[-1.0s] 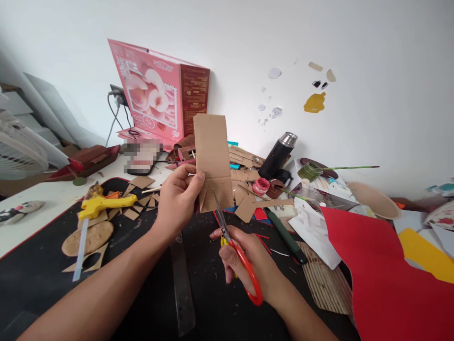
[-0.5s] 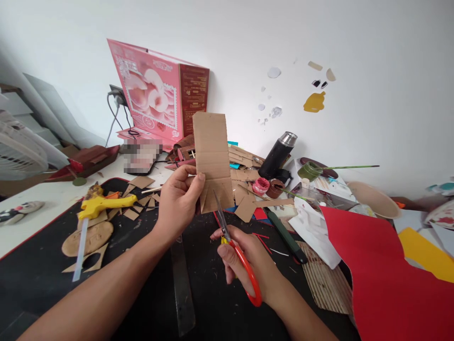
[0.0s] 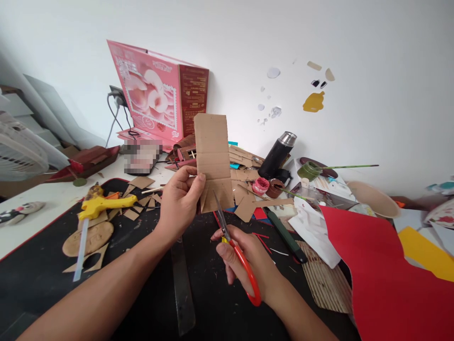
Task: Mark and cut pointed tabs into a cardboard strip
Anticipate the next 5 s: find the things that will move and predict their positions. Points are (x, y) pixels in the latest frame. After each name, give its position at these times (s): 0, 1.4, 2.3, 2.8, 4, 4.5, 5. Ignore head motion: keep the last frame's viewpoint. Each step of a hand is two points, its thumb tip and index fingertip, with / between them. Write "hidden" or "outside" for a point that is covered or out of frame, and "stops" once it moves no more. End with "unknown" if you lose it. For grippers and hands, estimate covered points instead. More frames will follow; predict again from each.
right hand: (210, 246)/(211, 243) (212, 238)/(219, 246) (210, 245)/(217, 244) (209, 267)/(215, 240) (213, 242)/(223, 248) (217, 239)/(222, 249) (210, 245)/(220, 247)

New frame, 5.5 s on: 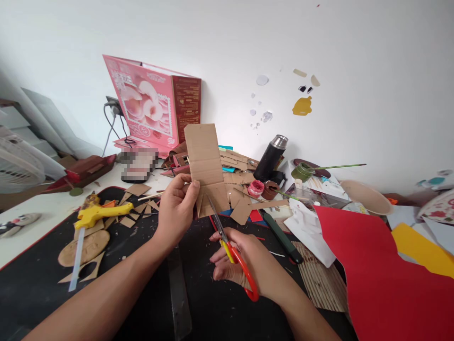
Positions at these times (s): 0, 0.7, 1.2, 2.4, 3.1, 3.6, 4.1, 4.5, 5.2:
brown cardboard strip: (205, 169) (205, 168) (207, 170) (206, 169) (205, 168) (206, 169) (209, 171) (212, 172) (213, 175)
left hand: (204, 178)/(198, 185) (203, 179)/(197, 184) (205, 179)/(199, 185) (205, 179)/(198, 185) (203, 180)/(195, 184) (205, 182)/(197, 187) (209, 183)/(200, 186) (212, 184)/(203, 186) (214, 185)/(205, 189)
right hand: (203, 270)/(210, 243) (204, 254)/(212, 247) (209, 242)/(219, 251) (201, 276)/(210, 243) (206, 287)/(209, 239) (203, 277)/(208, 242) (202, 274)/(208, 243) (200, 265)/(209, 245) (206, 243)/(217, 251)

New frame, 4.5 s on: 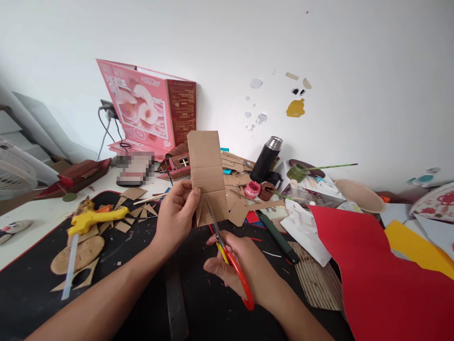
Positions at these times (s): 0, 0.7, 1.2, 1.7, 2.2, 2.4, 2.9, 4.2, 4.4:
brown cardboard strip: (207, 175) (208, 178) (208, 178) (209, 178) (209, 178) (212, 180) (211, 180) (215, 181) (215, 181)
red and yellow scissors: (226, 251) (227, 247) (226, 246) (226, 245) (227, 247) (228, 247) (228, 245) stops
left hand: (206, 187)/(199, 189) (209, 188)/(201, 192) (208, 186)/(201, 192) (207, 187)/(200, 192) (209, 188)/(202, 193) (212, 189)/(205, 196) (211, 189)/(204, 188) (212, 190)/(207, 186) (212, 189)/(207, 185)
right hand: (195, 269)/(206, 248) (203, 246)/(213, 254) (209, 243)/(216, 252) (208, 245)/(215, 252) (200, 272)/(209, 245) (202, 255)/(211, 246) (208, 244)/(215, 248) (213, 240)/(222, 250) (209, 241)/(219, 249)

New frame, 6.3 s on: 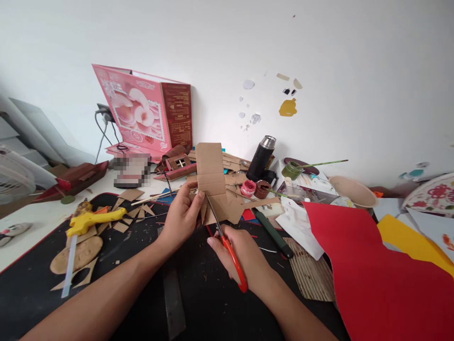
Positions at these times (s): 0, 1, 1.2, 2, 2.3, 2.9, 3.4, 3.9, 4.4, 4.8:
brown cardboard strip: (211, 181) (211, 182) (210, 182) (210, 181) (210, 182) (191, 171) (207, 178) (233, 199) (245, 193) (250, 192)
red and yellow scissors: (224, 241) (223, 240) (222, 240) (222, 240) (222, 239) (218, 243) (247, 217) (249, 219) (258, 217) (262, 215)
left hand: (208, 190)/(204, 187) (208, 189)/(204, 187) (207, 189)/(204, 186) (207, 188)/(204, 186) (207, 189)/(204, 186) (188, 178)/(186, 177) (201, 182)/(199, 180) (221, 201)/(222, 202) (229, 217)/(227, 216) (224, 212)/(218, 215)
right hand: (209, 241)/(217, 249) (211, 239)/(212, 245) (211, 240)/(212, 245) (211, 238)/(212, 244) (206, 240)/(210, 244) (195, 253)/(207, 245) (231, 207)/(232, 217) (232, 207)/(238, 218) (244, 201)/(248, 214) (247, 201)/(250, 212)

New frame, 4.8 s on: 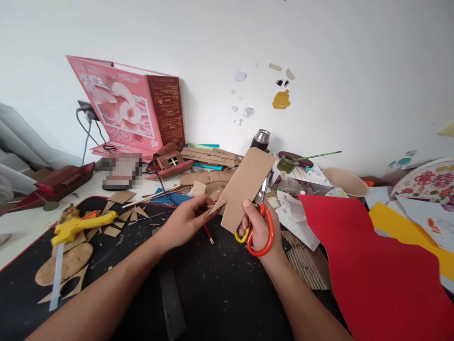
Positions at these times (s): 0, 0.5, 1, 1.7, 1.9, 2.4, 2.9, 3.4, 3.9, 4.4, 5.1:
brown cardboard strip: (245, 189) (256, 184) (240, 190) (224, 196) (190, 173) (172, 169) (166, 166) (170, 167) stops
red and yellow scissors: (259, 211) (267, 206) (256, 213) (241, 219) (236, 220) (222, 233) (222, 234) stops
left hand: (220, 210)/(214, 214) (217, 210)/(210, 219) (212, 195)/(210, 187) (219, 200)/(211, 217) (199, 182)/(195, 191) (180, 174)/(175, 186) (180, 177)/(177, 188) (182, 181)/(180, 193) (181, 179)/(175, 190) (183, 180)/(179, 192) (186, 183)/(181, 192)
right hand: (243, 197)/(247, 209) (256, 191)/(261, 210) (239, 199)/(244, 211) (223, 208)/(230, 218) (223, 209)/(219, 218) (213, 240)/(202, 226) (206, 234)/(202, 230) (202, 235)/(201, 234) stops

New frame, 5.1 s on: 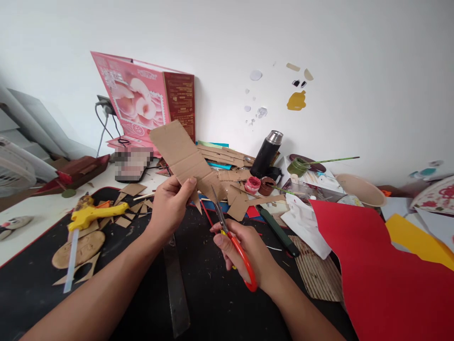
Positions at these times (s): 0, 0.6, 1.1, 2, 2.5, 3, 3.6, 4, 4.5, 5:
right hand: (209, 234)/(210, 234) (210, 235)/(210, 234) (208, 236)/(210, 235) (211, 232)/(216, 238) (213, 230)/(219, 241) (211, 230)/(222, 243) (216, 230)/(223, 244) (216, 229)/(222, 244) (205, 243)/(215, 240) (200, 261)/(213, 238)

